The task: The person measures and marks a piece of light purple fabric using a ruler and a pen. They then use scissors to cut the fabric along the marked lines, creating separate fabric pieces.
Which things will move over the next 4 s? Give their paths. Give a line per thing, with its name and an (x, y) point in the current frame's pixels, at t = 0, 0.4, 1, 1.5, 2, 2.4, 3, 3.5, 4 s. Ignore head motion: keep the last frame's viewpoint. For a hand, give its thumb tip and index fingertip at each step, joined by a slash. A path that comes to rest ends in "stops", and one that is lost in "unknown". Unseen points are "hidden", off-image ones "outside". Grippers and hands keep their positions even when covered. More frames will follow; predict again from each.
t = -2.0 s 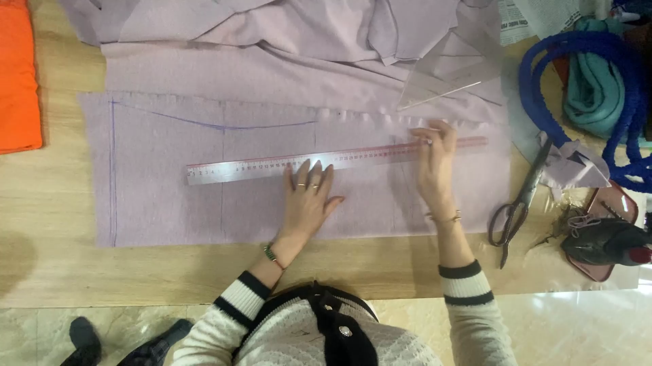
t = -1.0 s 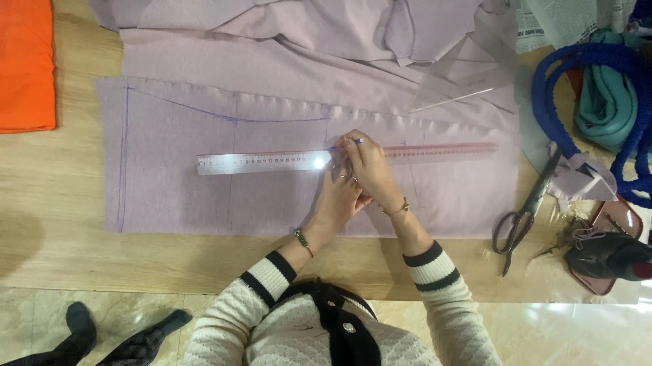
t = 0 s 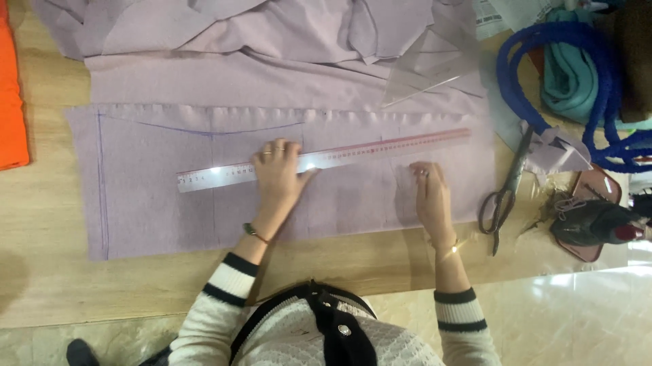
long clear ruler with red markings: (326, 160) (327, 181) (339, 251) (444, 136) (442, 67) (437, 77) (559, 69) (648, 267) (401, 197)
blue pen: (422, 173) (417, 239) hidden hidden hidden hidden hidden hidden (382, 157)
cut piece of light purple fabric: (387, 22) (387, 22) (387, 22) (387, 22) (387, 22) outside outside hidden (156, 229)
left hand: (315, 171)/(300, 152) (319, 194)/(297, 182) (320, 238)/(309, 227) (259, 213)/(246, 193) (260, 208)/(255, 198) (268, 219)/(265, 210) (305, 138)/(284, 95) (312, 118)/(330, 91) (201, 216)/(214, 191)
right hand: (424, 173)/(413, 169) (409, 235)/(406, 225) (327, 265)/(335, 242) (397, 105)/(403, 89) (405, 47)/(404, 38) (398, 53)/(397, 49) outside outside (362, 158)/(361, 140)

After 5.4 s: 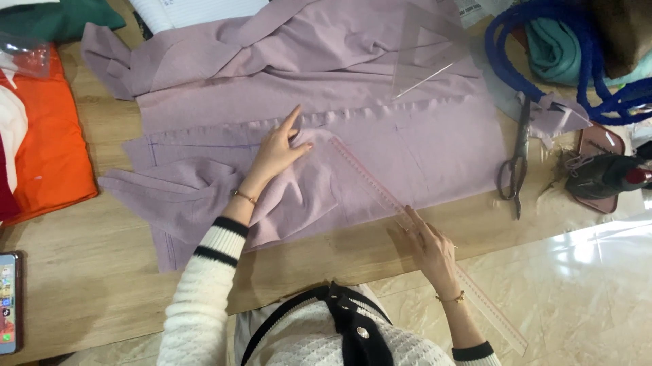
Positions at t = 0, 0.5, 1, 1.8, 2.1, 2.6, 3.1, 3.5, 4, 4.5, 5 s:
long clear ruler with red markings: (424, 242) (418, 209) (414, 194) (413, 193) (413, 193) (412, 198) (407, 196) stops
left hand: (309, 148)/(301, 104) (301, 143)/(296, 124) (321, 164)/(313, 140) (322, 162)/(313, 140) stops
right hand: (409, 232)/(406, 208) (402, 206)/(398, 183) (390, 193)/(387, 172) (388, 193)/(388, 173) stops

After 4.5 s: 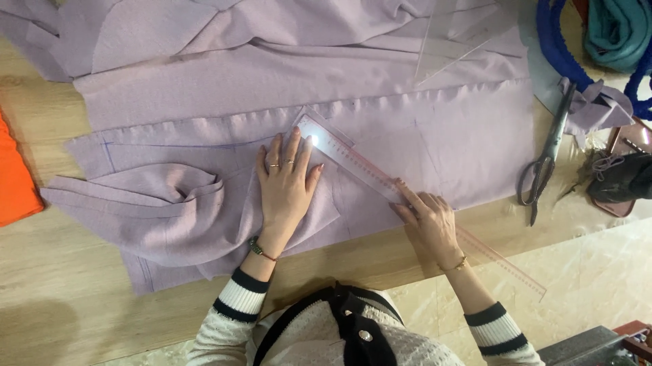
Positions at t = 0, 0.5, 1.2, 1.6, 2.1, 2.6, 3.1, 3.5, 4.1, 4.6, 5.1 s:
long clear ruler with red markings: (419, 204) (420, 209) (469, 246) (469, 239) (471, 235) (472, 237) (471, 238) (470, 240) (471, 240) (471, 243) (431, 219)
blue pen: hidden hidden hidden (499, 254) (504, 213) (476, 185) (470, 184) (470, 186) (470, 185) (506, 249) (457, 307)
left hand: (320, 165)/(309, 139) (321, 165)/(311, 140) (422, 177)/(423, 146) (426, 173)/(424, 144) (429, 172)/(427, 144) (441, 172)/(425, 144) (439, 171)/(426, 144) (436, 172)/(423, 145) (437, 171)/(425, 144) (434, 171)/(425, 145) (439, 198)/(411, 162)
right hand: (393, 207)/(398, 183) (393, 207)/(399, 184) (453, 240)/(470, 227) (450, 239)/(468, 222) (554, 228)/(502, 198) (481, 177)/(473, 181) (472, 176)/(466, 179) (467, 176)/(462, 180) (467, 177)/(461, 179) (501, 244)/(496, 239) (447, 284)/(454, 297)

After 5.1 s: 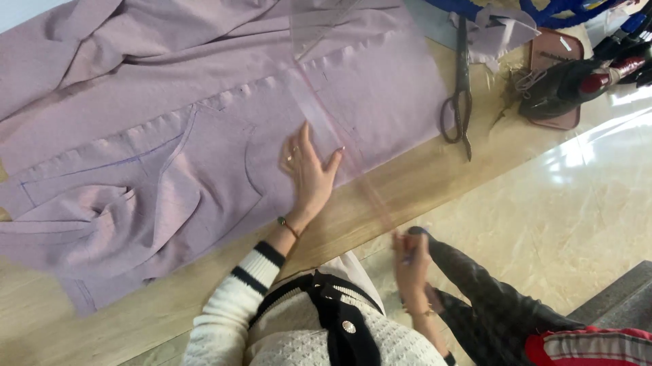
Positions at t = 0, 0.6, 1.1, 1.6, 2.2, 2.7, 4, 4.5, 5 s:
long clear ruler with red markings: (351, 175) (298, 137) (305, 171) (306, 171) (304, 173) (318, 81) (334, 128) (331, 124) (310, 137)
blue pen: (410, 256) (396, 199) (378, 140) (374, 138) (361, 149) (445, 189) (389, 168) (380, 161) (412, 162)
left hand: (343, 150)/(306, 124) (293, 137)/(297, 100) (316, 166)/(320, 144) (317, 163)/(319, 142) (316, 165)/(319, 144) outside (317, 81)/(312, 85) (319, 80)/(312, 84) (293, 103)/(287, 107)
right hand: (395, 237)/(404, 247) (403, 194)/(390, 190) (383, 136)/(379, 136) (375, 134)/(373, 135) (362, 146)/(358, 148) (452, 185)/(446, 187) (387, 165)/(385, 164) (372, 163)/(373, 161) (415, 153)/(401, 158)

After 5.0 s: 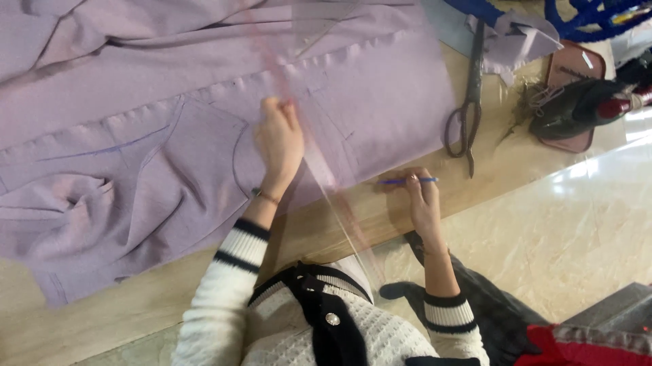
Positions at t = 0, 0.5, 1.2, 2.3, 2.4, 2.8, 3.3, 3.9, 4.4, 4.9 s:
long clear ruler with red markings: (305, 140) (291, 157) stops
blue pen: (410, 181) (377, 137) (377, 137) (389, 128) (390, 131) (377, 140) (376, 139) (381, 134) (397, 126) (394, 164)
left hand: (289, 105)/(282, 108) (341, 180)/(337, 162) (359, 200)/(356, 173) (358, 199)/(355, 174) (358, 199)/(355, 174) (358, 198)/(357, 173) (358, 198)/(357, 173) (357, 198)/(356, 172) (357, 198)/(356, 173) (350, 193)/(346, 177)
right hand: (414, 172)/(398, 174) (368, 132)/(368, 139) (368, 132)/(368, 138) (386, 120)/(382, 126) (383, 122)/(379, 128) (368, 136)/(368, 141) (367, 133)/(365, 139) (368, 129)/(368, 135) (397, 116)/(393, 122) (395, 157)/(377, 161)

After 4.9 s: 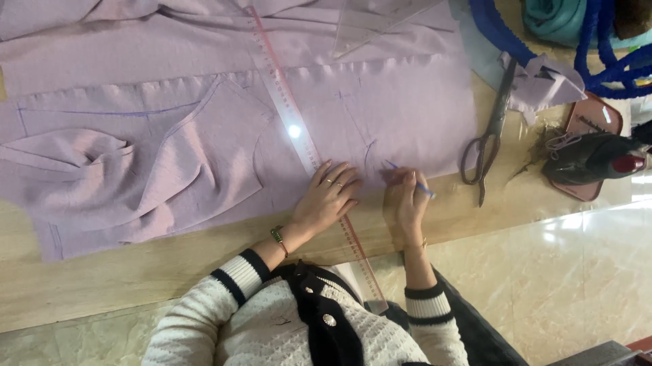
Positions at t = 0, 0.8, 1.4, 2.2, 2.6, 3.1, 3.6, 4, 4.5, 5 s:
long clear ruler with red markings: (312, 159) (312, 163) (318, 156) (371, 43) stops
blue pen: (410, 180) (429, 176) (396, 286) (512, 50) (532, 31) (530, 23) (428, 9) (361, 10) (369, 16) (373, 16)
cut piece of light purple fabric: (138, 171) (138, 171) (129, 174) (39, 171) outside outside (4, 163) stops
pale blue French curve template: (484, 47) (484, 47) (484, 47) (484, 47) (475, 26) outside (344, 20) (287, 67) (286, 70) (290, 74)
left hand: (360, 201)/(359, 184) (358, 202)/(357, 187) (203, 180)/(151, 159) unknown
right hand: (412, 173)/(393, 174) (433, 157)/(421, 154) (383, 269)/(393, 287) (479, 70)/(484, 63) (483, 76)/(505, 51) (485, 37)/(516, 38) (399, 39)/(414, 35) (329, 55)/(352, 38) (330, 62)/(352, 45) (335, 63)/(356, 46)

